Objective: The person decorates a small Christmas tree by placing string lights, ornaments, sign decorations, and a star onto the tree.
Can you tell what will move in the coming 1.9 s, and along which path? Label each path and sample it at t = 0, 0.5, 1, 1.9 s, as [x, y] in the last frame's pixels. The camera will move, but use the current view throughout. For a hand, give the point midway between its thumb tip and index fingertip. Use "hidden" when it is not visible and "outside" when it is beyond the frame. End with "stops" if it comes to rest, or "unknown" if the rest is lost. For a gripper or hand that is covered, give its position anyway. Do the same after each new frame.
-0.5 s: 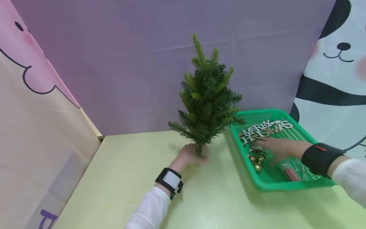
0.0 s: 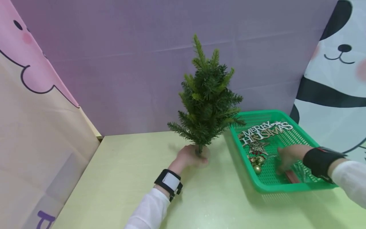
string lights with red battery box: [293, 171] [293, 173] [293, 173] [278, 131]

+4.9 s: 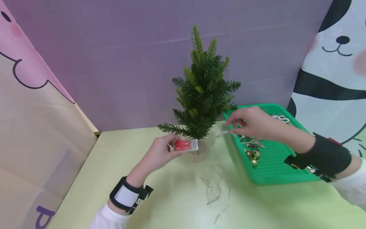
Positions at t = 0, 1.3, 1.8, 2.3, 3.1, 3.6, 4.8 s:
string lights with red battery box: [210, 153] [217, 156] [216, 158] [215, 166] [214, 157] [211, 160] [226, 165]
left hand: [185, 147] [179, 164] [181, 164] [215, 137] [199, 121] [188, 117] [197, 173]
right hand: [229, 130] [258, 95] [244, 103] [228, 113] [235, 124] [250, 93] [264, 69]

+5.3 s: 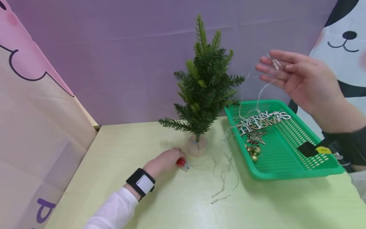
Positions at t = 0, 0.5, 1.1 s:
left hand: [181, 161] [218, 148] [245, 107]
right hand: [277, 59] [261, 73] [260, 89]

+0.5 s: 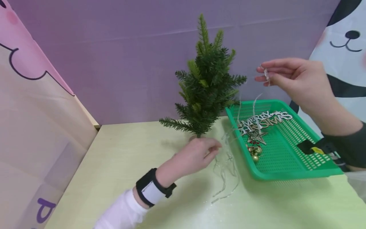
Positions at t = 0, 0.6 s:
left hand: [219, 148] [247, 107]
right hand: [264, 72] [263, 89]

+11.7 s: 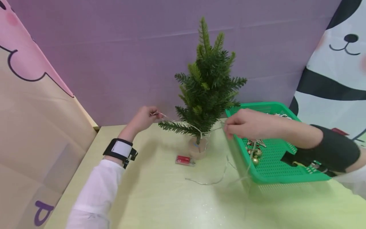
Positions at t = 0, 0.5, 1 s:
string lights with red battery box: [209, 132] [220, 116] hidden
left hand: [161, 117] [167, 131] unknown
right hand: [228, 134] [252, 106] unknown

